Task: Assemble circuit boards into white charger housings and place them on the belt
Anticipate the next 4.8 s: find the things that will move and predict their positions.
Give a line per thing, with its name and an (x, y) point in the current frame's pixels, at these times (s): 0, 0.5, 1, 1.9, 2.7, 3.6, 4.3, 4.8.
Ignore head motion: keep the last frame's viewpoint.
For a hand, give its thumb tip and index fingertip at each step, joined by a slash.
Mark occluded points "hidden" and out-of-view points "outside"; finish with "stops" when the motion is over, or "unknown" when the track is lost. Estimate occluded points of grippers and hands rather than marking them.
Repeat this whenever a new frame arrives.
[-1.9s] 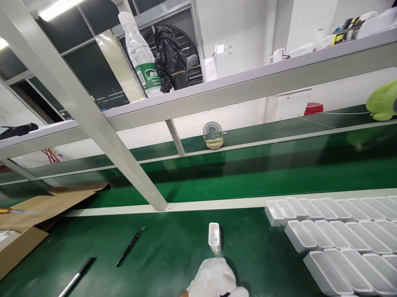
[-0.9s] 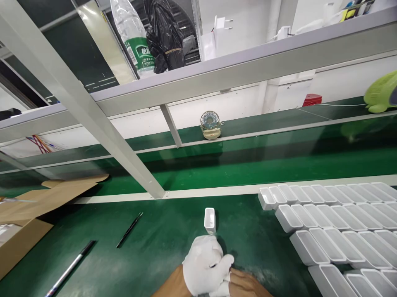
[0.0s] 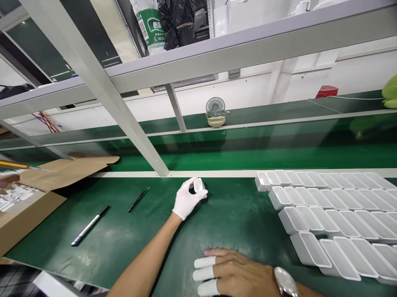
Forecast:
white charger housing: (198, 186) (175, 182) (172, 199) (172, 199) (217, 216) (239, 233) (238, 229) (207, 192)
left hand: (204, 191)/(197, 178) (183, 185)/(175, 176) (188, 213)/(186, 195) (232, 204)/(231, 191) (226, 234)/(222, 201) (220, 201)/(225, 192) (251, 255)/(244, 209) (213, 196)/(208, 178)
right hand: outside/(198, 284) outside/(198, 285) outside outside outside outside outside/(214, 296) (212, 296)/(210, 287)

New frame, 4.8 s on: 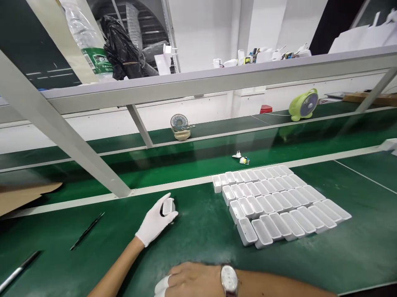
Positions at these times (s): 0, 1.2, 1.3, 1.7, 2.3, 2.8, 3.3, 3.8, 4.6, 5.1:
white charger housing: (168, 208) (170, 218) (170, 218) (166, 217) (172, 222) (171, 222) (169, 222) (172, 221) (174, 230) (174, 232)
circuit board with white plug cap: (243, 159) (217, 165) (210, 162) (180, 207) (174, 244) (180, 242) (178, 243) (164, 224) stops
left hand: (173, 211)/(170, 194) (175, 224)/(168, 201) (175, 224)/(169, 201) (173, 223)/(166, 200) (179, 230)/(173, 204) (191, 261)/(186, 220) (180, 236)/(168, 202) (179, 230)/(173, 209) (176, 235)/(178, 210) (176, 236)/(178, 213)
right hand: outside (218, 167)/(219, 163) (212, 165)/(212, 161) (198, 210)/(195, 208) (200, 245)/(191, 220) (203, 245)/(200, 242) (200, 248)/(190, 227) (188, 230)/(179, 210) (192, 239)/(184, 221) (192, 242)/(184, 222)

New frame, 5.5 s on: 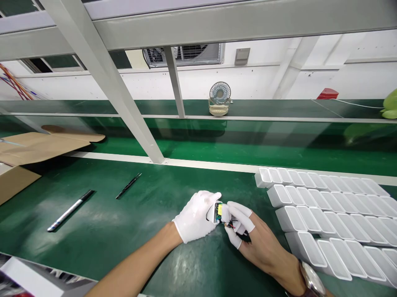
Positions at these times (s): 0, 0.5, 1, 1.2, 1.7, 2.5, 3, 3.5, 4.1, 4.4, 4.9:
white charger housing: (213, 213) (212, 213) (213, 213) (213, 212) (213, 213) (218, 209) (218, 209) (209, 221) (209, 221) (215, 216) (214, 217)
circuit board with white plug cap: (223, 213) (221, 212) (221, 212) (222, 211) (220, 211) (216, 213) (212, 200) (207, 210) (203, 220) (208, 219) (207, 218)
left hand: (212, 216)/(221, 196) (213, 217)/(221, 199) (215, 215)/(222, 199) (214, 216)/(222, 199) (215, 215)/(223, 199) (217, 216)/(221, 203) (218, 207)/(217, 194) (213, 214)/(216, 193) (197, 183)/(206, 182) (211, 201)/(214, 192) (210, 198)/(214, 192)
right hand: (234, 229)/(230, 208) (234, 229)/(229, 208) (235, 227)/(228, 209) (235, 228)/(229, 209) (233, 226)/(227, 207) (235, 226)/(228, 211) (230, 225)/(220, 209) (222, 225)/(213, 212) (216, 223)/(208, 217) (218, 223)/(210, 213) (218, 226)/(213, 212)

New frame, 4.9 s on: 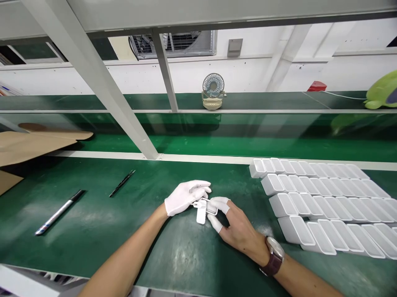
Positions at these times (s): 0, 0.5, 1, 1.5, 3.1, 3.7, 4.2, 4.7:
white charger housing: (210, 208) (211, 210) (206, 208) (205, 212) (201, 132) (160, 127) stops
circuit board with white plug cap: (203, 210) hidden hidden hidden (203, 126) (237, 115) stops
white charger housing: (257, 167) (257, 167) (257, 167) (257, 167) (257, 167) (256, 165) (218, 177) (211, 185)
left hand: (206, 191)/(210, 185) (220, 218)/(215, 183) (219, 219)/(215, 185) (210, 205)/(212, 187) (195, 141)/(189, 138) (259, 178)/(258, 167) (214, 180)/(219, 180) (221, 187)/(216, 174)
right hand: (214, 217)/(209, 204) (223, 197)/(214, 197) (221, 198)/(213, 199) (218, 208)/(213, 194) (197, 252)/(197, 245) (205, 261)/(201, 250) (207, 260)/(202, 255) (205, 260)/(199, 256)

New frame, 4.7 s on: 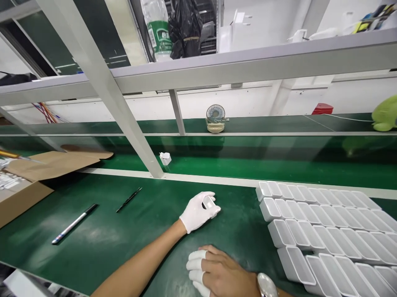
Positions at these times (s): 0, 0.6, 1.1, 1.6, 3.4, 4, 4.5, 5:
white charger housing: (210, 205) (210, 207) (208, 206) (208, 205) hidden (210, 202) (207, 198) (200, 187)
left hand: (217, 209)/(214, 195) (216, 217)/(214, 200) (213, 212)/(208, 198) (214, 214)/(208, 197) (245, 218)/(236, 203) (216, 213)/(217, 192) (212, 206)/(209, 185) (226, 219)/(226, 218)
right hand: (198, 288)/(193, 283) (198, 277)/(200, 280) (196, 280)/(204, 285) (196, 280)/(196, 277) (204, 289)/(197, 281) (199, 286)/(195, 281) (198, 273)/(195, 269) (199, 286)/(203, 278)

